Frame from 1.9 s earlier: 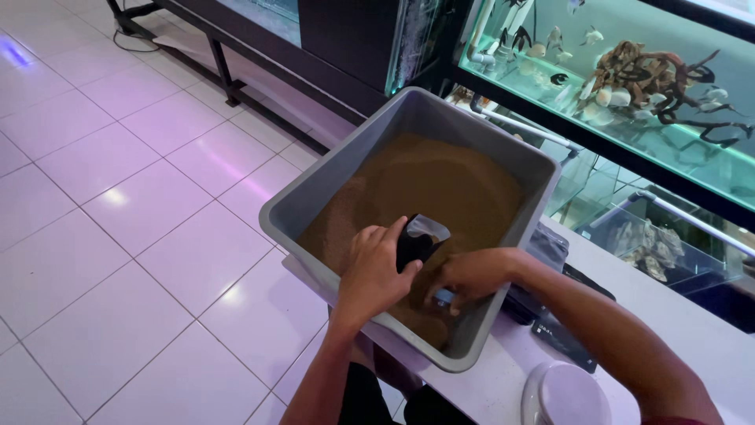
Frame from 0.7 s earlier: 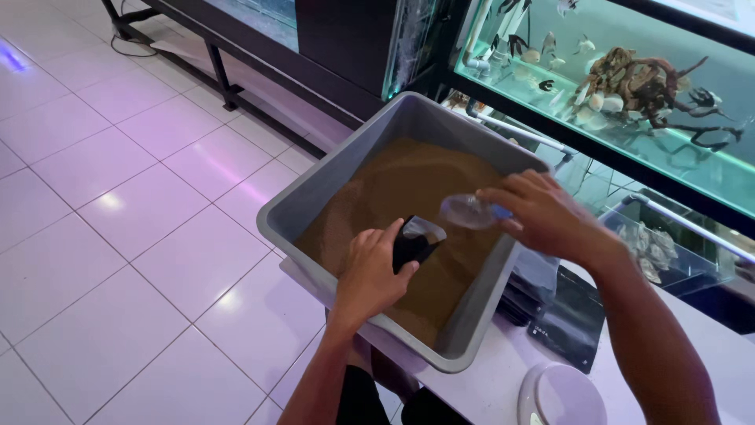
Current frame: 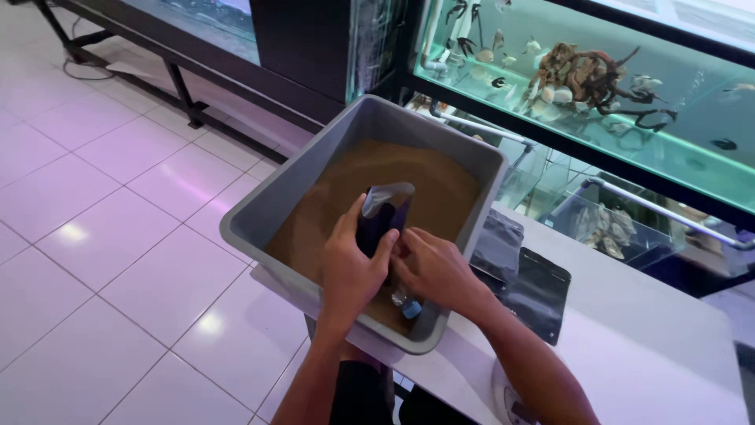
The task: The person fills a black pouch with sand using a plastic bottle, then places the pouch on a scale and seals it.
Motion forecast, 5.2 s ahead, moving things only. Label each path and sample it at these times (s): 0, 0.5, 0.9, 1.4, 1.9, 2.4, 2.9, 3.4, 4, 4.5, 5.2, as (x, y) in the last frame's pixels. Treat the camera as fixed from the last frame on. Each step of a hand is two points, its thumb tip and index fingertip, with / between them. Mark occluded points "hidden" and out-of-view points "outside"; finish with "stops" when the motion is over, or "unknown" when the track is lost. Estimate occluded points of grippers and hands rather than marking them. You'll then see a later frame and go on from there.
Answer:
black stand-up pouch: (383, 216) (507, 243) (596, 318) (659, 421) outside outside outside (579, 365) (567, 368) stops
left hand: (395, 233)/(364, 196) (476, 237)/(480, 224) (560, 300)/(561, 289) (627, 393)/(633, 384) outside/(633, 419) outside (611, 420)/(629, 416) (534, 364)/(548, 355) (498, 345)/(502, 335) (500, 350)/(502, 338) (501, 351)/(505, 342)
right hand: (387, 265)/(403, 254) (532, 258)/(533, 265) (620, 345)/(625, 355) outside outside outside outside (584, 397)/(592, 391) (614, 406)/(592, 385) (611, 406)/(591, 385) (585, 407)/(587, 388)

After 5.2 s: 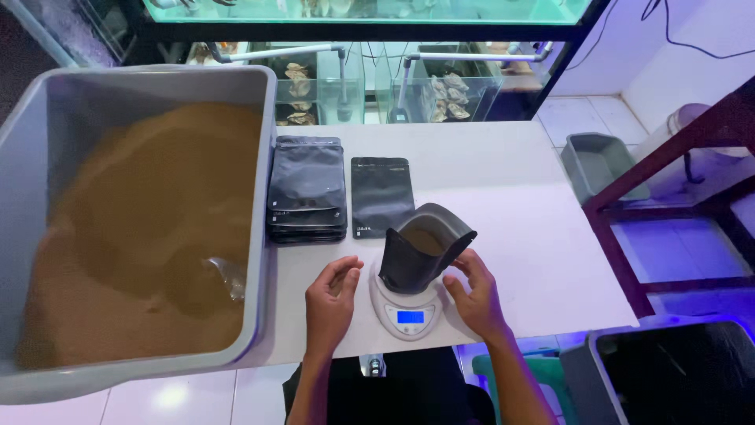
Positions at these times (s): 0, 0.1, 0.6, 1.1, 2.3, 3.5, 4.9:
black stand-up pouch: (421, 249) (421, 249) (414, 247) (343, 241) (314, 221) (429, 240) (430, 249)
left hand: (355, 271)/(358, 259) (357, 271)/(358, 258) (376, 259)/(373, 265) (329, 264)/(305, 252) (307, 252)/(289, 235) (390, 254)/(389, 253) (391, 263)/(385, 236)
right hand: (446, 272)/(444, 253) (444, 273)/(445, 260) (444, 269)/(443, 269) (385, 283)/(417, 231) (365, 244)/(390, 186) (416, 285)/(438, 242) (449, 279)/(451, 262)

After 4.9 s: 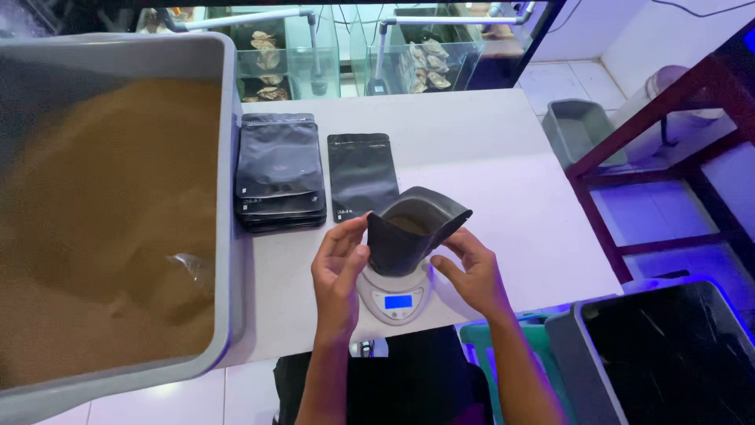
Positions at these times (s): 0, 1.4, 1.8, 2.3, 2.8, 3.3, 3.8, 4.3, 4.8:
black stand-up pouch: (409, 230) (274, 210) (268, 209) (271, 208) (279, 211) (357, 216) (407, 226) stops
left hand: (368, 248)/(360, 220) (261, 244)/(245, 226) (262, 242)/(245, 226) (263, 243)/(248, 227) (255, 250)/(248, 234) (316, 236)/(314, 229) (369, 238)/(366, 230) (358, 251)/(349, 211) (371, 252)/(356, 215)
right hand: (430, 259)/(432, 241) (329, 244)/(352, 174) (328, 241)/(338, 159) (331, 241)/(343, 160) (348, 245)/(365, 193) (368, 273)/(395, 203) (405, 279)/(424, 221) (422, 267)/(434, 220) (427, 259)/(429, 235)

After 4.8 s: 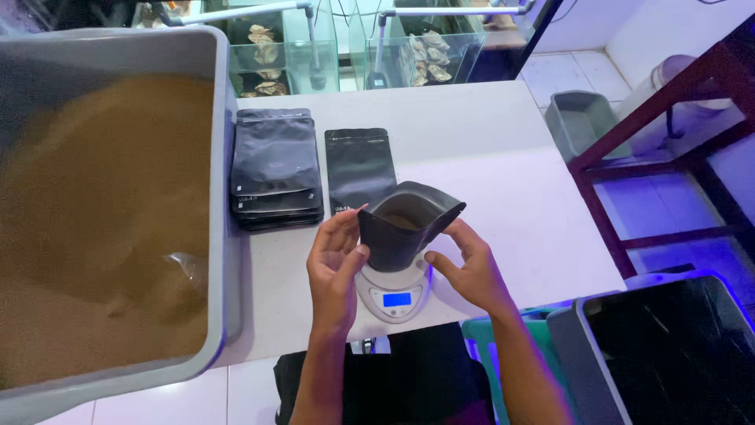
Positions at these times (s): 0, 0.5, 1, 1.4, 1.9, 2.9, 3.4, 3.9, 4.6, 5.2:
black stand-up pouch: (403, 226) (389, 221) (326, 206) (282, 205) (263, 200) (271, 204) (323, 202) (405, 217) (408, 226) (409, 225)
left hand: (367, 248)/(352, 210) (354, 234)/(348, 231) (291, 237)/(281, 240) (247, 244)/(237, 218) (247, 243)/(235, 225) (249, 247)/(240, 221) (281, 231)/(292, 220) (364, 230)/(371, 212) (347, 243)/(349, 198) (375, 253)/(361, 225)
right hand: (424, 254)/(427, 230) (422, 244)/(420, 239) (369, 265)/(410, 198) (343, 252)/(377, 180) (330, 236)/(347, 153) (337, 243)/(358, 171) (348, 265)/(371, 195) (397, 275)/(415, 227) (427, 247)/(430, 211) (424, 250)/(426, 229)

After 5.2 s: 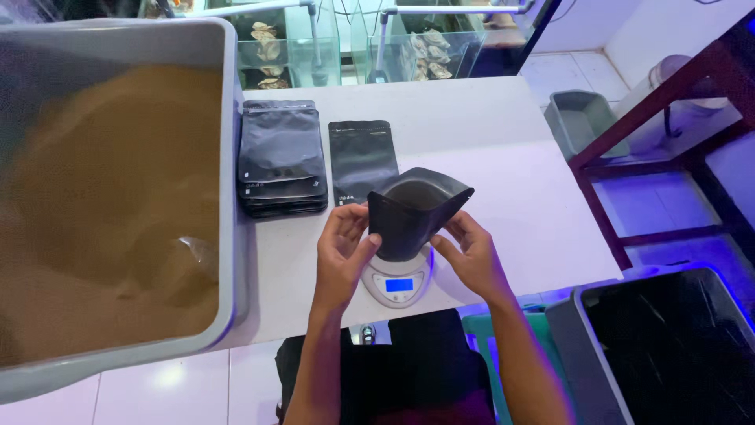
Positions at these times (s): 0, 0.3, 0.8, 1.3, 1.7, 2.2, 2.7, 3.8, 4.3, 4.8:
black stand-up pouch: (413, 214) (413, 211) (350, 195) (290, 196) (276, 189) (270, 192) (275, 191) (409, 208) (415, 214) (412, 214)
left hand: (381, 239)/(367, 212) (383, 227)/(374, 219) (318, 224)/(305, 232) (264, 231)/(250, 204) (263, 230)/(247, 204) (262, 232)/(247, 205) (265, 231)/(247, 204) (372, 221)/(382, 204) (369, 231)/(365, 194) (368, 232)/(366, 196)
right hand: (427, 237)/(429, 217) (423, 232)/(426, 226) (375, 260)/(411, 193) (340, 244)/(370, 171) (332, 229)/(345, 141) (322, 226)/(325, 134) (332, 230)/(343, 140) (406, 259)/(427, 197) (419, 256)/(436, 200) (439, 239)/(444, 204)

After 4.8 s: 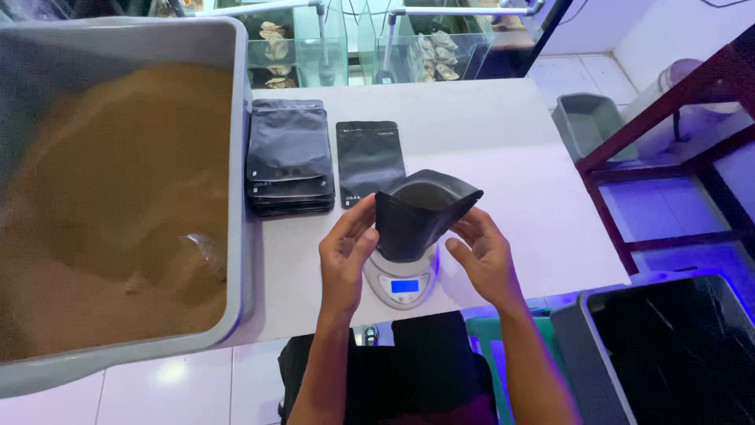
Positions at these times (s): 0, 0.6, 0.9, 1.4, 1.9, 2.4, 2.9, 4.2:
black stand-up pouch: (419, 215) (420, 217) (407, 213) (335, 201) (279, 196) (268, 194) (264, 196) (413, 217)
left hand: (375, 232)/(373, 196) (382, 233)/(377, 210) (369, 224)/(364, 224) (305, 226)/(291, 217) (267, 231)/(252, 206) (270, 228)/(253, 206) (265, 229)/(247, 204) (371, 230)/(372, 213)
right hand: (445, 241)/(451, 206) (441, 236)/(443, 227) (433, 238)/(438, 232) (384, 260)/(424, 200) (348, 242)/(366, 161) (337, 229)/(345, 142) (333, 228)/(333, 142) (409, 270)/(423, 226)

